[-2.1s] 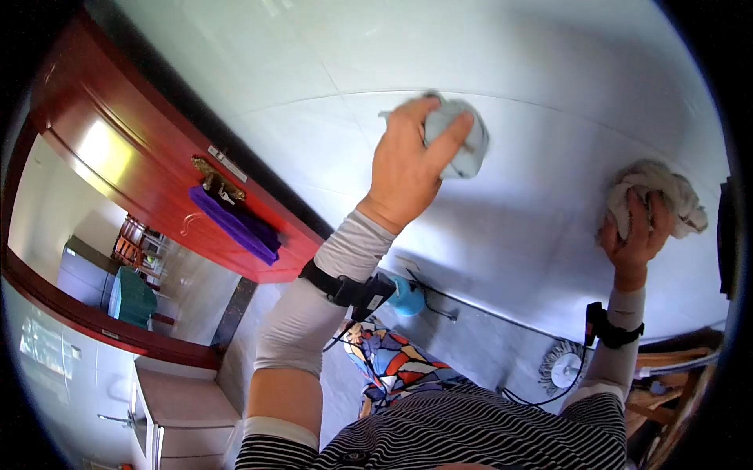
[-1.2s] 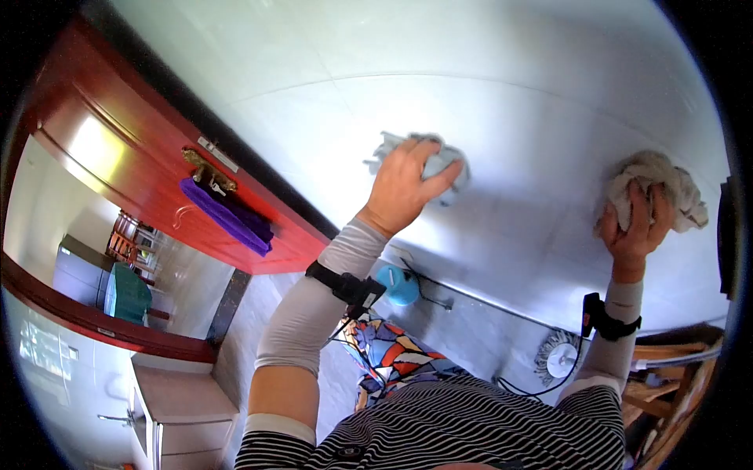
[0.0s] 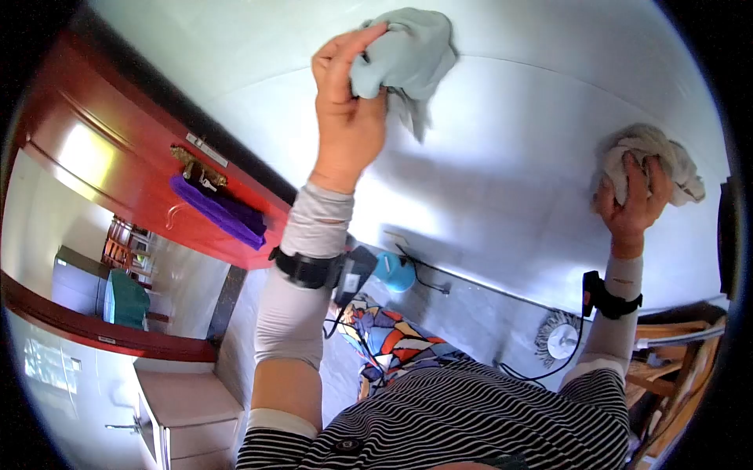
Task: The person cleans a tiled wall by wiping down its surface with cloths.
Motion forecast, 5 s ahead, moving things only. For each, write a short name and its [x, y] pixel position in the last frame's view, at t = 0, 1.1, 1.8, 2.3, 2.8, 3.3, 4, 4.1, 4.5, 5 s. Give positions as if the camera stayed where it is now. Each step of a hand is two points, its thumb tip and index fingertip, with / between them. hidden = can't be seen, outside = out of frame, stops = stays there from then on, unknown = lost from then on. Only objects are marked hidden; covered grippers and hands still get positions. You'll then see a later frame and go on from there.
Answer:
grey-blue cloth: [406, 59] [355, 167] [419, 198] [405, 210] [441, 318] [456, 297] [415, 270] [434, 252] [414, 265] [331, 313]
beige cloth: hidden [651, 163] [651, 163] [646, 161] [637, 162] [635, 163] [635, 160] [625, 152] [623, 157] [633, 163]
left hand: [377, 91]/[370, 36] [357, 171]/[350, 149] [413, 214]/[427, 200] [397, 228]/[413, 202] [489, 387]/[488, 370] [417, 307]/[422, 290] [388, 302]/[397, 287] [387, 305]/[396, 289] [380, 304]/[389, 288] [360, 325]/[369, 306]

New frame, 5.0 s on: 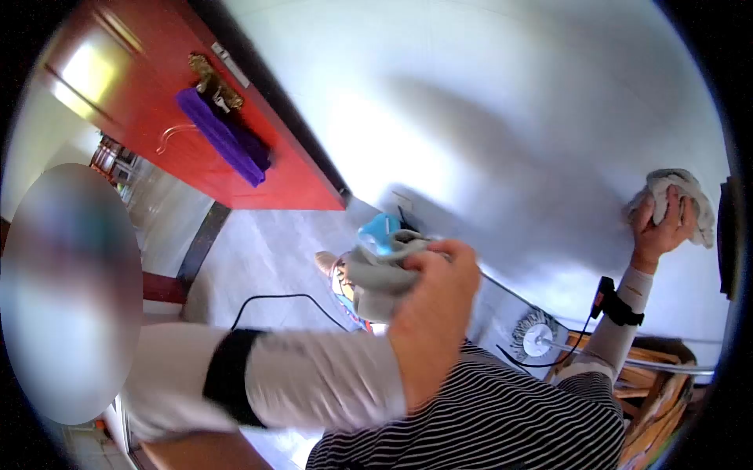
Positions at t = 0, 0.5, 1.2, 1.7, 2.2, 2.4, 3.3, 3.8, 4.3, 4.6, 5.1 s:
grey-blue cloth: [382, 270] [367, 247] [353, 102] [477, 129] [396, 105] [432, 156] [535, 91] [426, 168] [408, 135] [513, 206] [449, 123]
left hand: [417, 290]/[431, 268] [369, 243]/[375, 225] [348, 98]/[333, 97] [462, 144]/[464, 102] [390, 95]/[366, 89] [421, 143]/[422, 143] [516, 112]/[547, 90] [419, 180]/[425, 166] [411, 132]/[399, 126] [507, 203]/[507, 182] [457, 132]/[434, 116]

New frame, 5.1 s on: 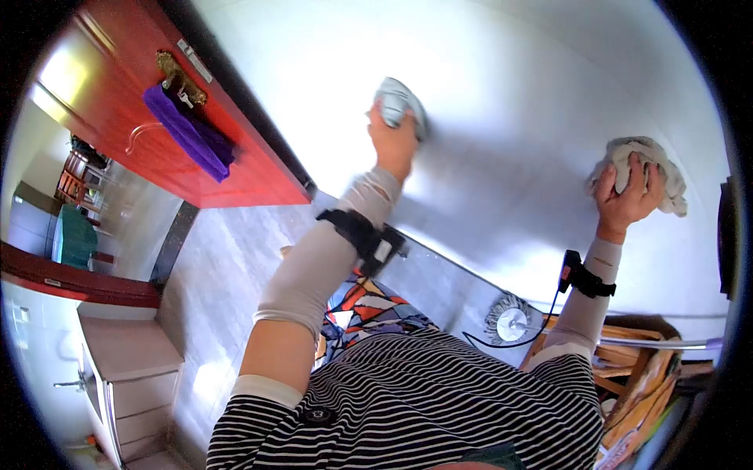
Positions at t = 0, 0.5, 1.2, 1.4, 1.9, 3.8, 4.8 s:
grey-blue cloth: [401, 106] [410, 195] [353, 270] [338, 259] [383, 246] [457, 235] [447, 233]
beige cloth: [640, 168] [628, 165] [332, 239] [325, 224] [353, 263] [316, 244] [313, 245]
left hand: [409, 114]/[387, 101] [399, 179]/[423, 179] [337, 251]/[359, 248] [325, 238]/[346, 231] [344, 242]/[353, 241] [328, 265]/[326, 258] [326, 267]/[323, 259]
right hand: [614, 160]/[633, 151] [607, 164]/[623, 151] [345, 220]/[333, 231] [339, 215]/[334, 202] [398, 244]/[391, 229] [450, 243]/[449, 238] [438, 228]/[433, 225]

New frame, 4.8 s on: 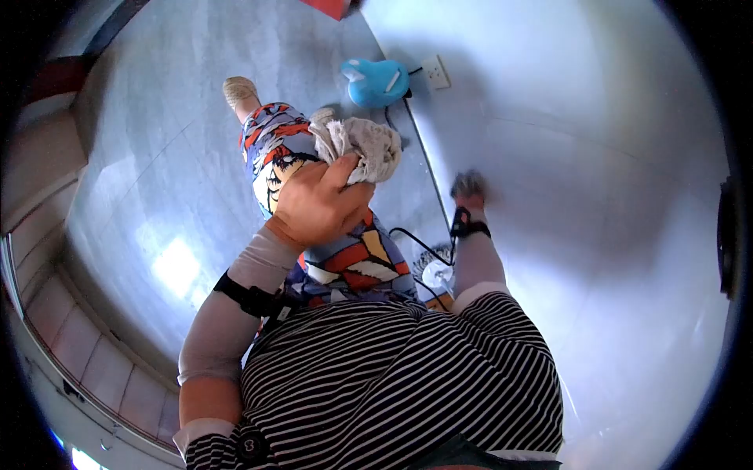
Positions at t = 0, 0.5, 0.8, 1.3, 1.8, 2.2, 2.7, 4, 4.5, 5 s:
grey-blue cloth: [468, 184] [467, 124] [490, 239] [447, 83] [466, 121] [492, 238] [448, 5] outside [500, 192] [526, 203]
beige cloth: [359, 146] [361, 150] [362, 154] [356, 151] [356, 154] [356, 159] [355, 155] [357, 159] [361, 168] [362, 180]
left hand: [358, 199]/[365, 188] [364, 196]/[366, 190] [364, 200]/[364, 194] [361, 200]/[360, 192] [360, 200]/[359, 194] [363, 204]/[360, 200] [362, 207]/[361, 195] [361, 206]/[362, 197] [366, 213]/[368, 203] [367, 221]/[367, 208]
right hand: [465, 173]/[461, 163] [465, 137]/[472, 126] [479, 233]/[483, 222] [441, 91]/[445, 76] [465, 129]/[469, 118] [507, 233]/[498, 222] [446, 31]/[459, 24] [487, 4]/outside [502, 208]/[511, 195] [535, 215]/[540, 202]

